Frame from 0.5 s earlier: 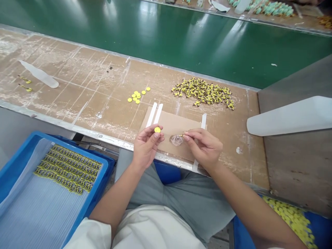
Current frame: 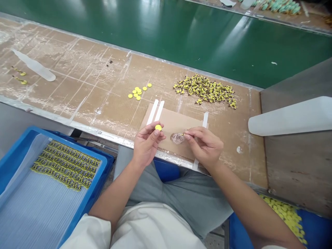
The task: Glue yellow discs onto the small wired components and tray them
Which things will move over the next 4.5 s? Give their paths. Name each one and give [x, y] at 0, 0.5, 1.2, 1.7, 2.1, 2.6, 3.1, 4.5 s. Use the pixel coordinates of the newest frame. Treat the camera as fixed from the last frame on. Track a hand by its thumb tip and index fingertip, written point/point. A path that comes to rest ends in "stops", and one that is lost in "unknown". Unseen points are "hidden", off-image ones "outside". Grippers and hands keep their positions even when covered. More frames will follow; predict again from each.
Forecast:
yellow disc: [158, 127] [158, 128] [158, 128] [158, 128] [157, 130] [167, 140] [177, 145] [177, 145]
small yellow and black component: [182, 134] [181, 135] [184, 134] [182, 134] [187, 132] [190, 134] [187, 143] [184, 144]
left hand: [159, 131]/[158, 122] [159, 131]/[158, 123] [159, 131]/[158, 123] [159, 131]/[157, 123] [159, 133]/[156, 126] [168, 142]/[166, 135] [177, 148]/[177, 139] [179, 149]/[178, 140]
right hand: [186, 137]/[186, 134] [185, 137]/[184, 135] [188, 136]/[187, 131] [186, 137]/[184, 132] [192, 134]/[192, 130] [193, 135]/[195, 131] [191, 143]/[193, 138] [188, 146]/[189, 143]

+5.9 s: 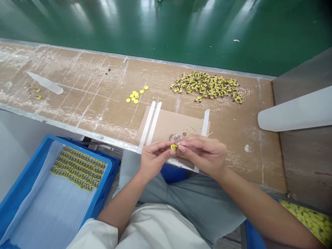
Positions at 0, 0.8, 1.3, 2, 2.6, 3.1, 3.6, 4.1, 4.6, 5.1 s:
yellow disc: [173, 147] [173, 148] [174, 148] [174, 150] [176, 152] [180, 158] [181, 161] [182, 163] [183, 165] [184, 166]
small yellow and black component: [176, 147] [176, 147] [176, 147] [177, 149] [178, 150] [181, 154] [182, 157] [181, 159] [181, 160] [183, 163]
left hand: [175, 152]/[174, 142] [176, 154]/[174, 143] [176, 154]/[174, 143] [176, 156]/[174, 145] [179, 159]/[177, 147] [180, 162]/[182, 155] [180, 167]/[181, 156] [180, 166]/[183, 156] [179, 168]/[181, 159] [181, 166]/[183, 163]
right hand: [180, 149]/[180, 147] [180, 149]/[180, 147] [180, 150]/[180, 148] [182, 153]/[181, 151] [184, 154]/[182, 151] [185, 154]/[183, 150] [184, 156]/[181, 151] [183, 159]/[181, 155] [183, 160]/[180, 156] [184, 161]/[180, 158]

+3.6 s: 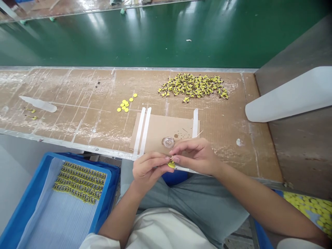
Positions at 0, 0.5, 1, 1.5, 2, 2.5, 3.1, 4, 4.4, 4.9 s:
left hand: [172, 170]/[170, 160] [171, 170]/[170, 161] [171, 172]/[167, 163] [172, 170]/[171, 167] [169, 165]/[169, 160] [169, 169]/[169, 164] [168, 167]/[169, 162] [168, 167]/[164, 161] [167, 164]/[162, 158] [167, 161]/[161, 154]
right hand: [173, 160]/[170, 155] [173, 163]/[170, 159] [172, 164]/[169, 160] [173, 165]/[170, 162] [174, 160]/[171, 156] [174, 165]/[173, 162] [174, 163]/[172, 159] [177, 164]/[175, 161] [177, 161]/[174, 158] [176, 160]/[175, 156]

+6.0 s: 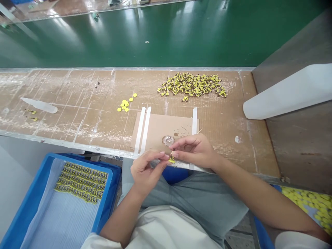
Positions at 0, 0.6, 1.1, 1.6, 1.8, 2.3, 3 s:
yellow disc: [171, 161] [172, 164] [166, 152] stops
small yellow and black component: [172, 158] [171, 160] [165, 147] [167, 149] [168, 149] [169, 147] [171, 150]
left hand: [167, 163]/[164, 155] [168, 164]/[166, 155] [165, 156]/[158, 146] [166, 156]/[161, 147] [166, 156]/[162, 148] [167, 157]/[159, 146] [167, 158]/[164, 149]
right hand: [174, 158]/[170, 149] [175, 161]/[172, 154] [174, 157]/[170, 142] [173, 158]/[171, 155] [174, 157]/[170, 155] [175, 157]/[172, 155] [178, 156]/[178, 148]

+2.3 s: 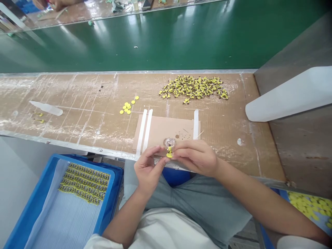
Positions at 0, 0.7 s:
right hand: [176, 159]/[173, 157] [178, 158]/[178, 151]

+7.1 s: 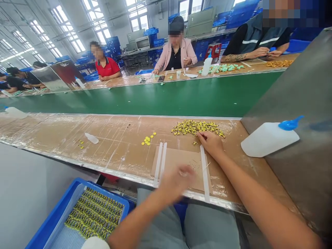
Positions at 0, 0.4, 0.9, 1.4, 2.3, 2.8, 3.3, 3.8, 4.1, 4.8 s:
yellow disc: [143, 143] [139, 140] [142, 140] [141, 138] [179, 153] [186, 164] [194, 177] [191, 177] [192, 180] [171, 169]
small yellow and black component: hidden hidden hidden [204, 133] [200, 156] [196, 174] [195, 173] [196, 175] [196, 178] [199, 168]
left hand: [185, 173]/[185, 168] [142, 144]/[138, 137] [144, 141]/[139, 139] [140, 140]/[140, 139] [179, 156]/[170, 146] unknown
right hand: [198, 134]/[198, 136] [197, 135]/[197, 136] [202, 135]/[202, 135] [205, 134]/[204, 134] [204, 154]/[196, 154] [199, 172]/[192, 170] [196, 179]/[194, 176] [194, 179]/[193, 177] [193, 179]/[196, 180] [202, 169]/[202, 167]

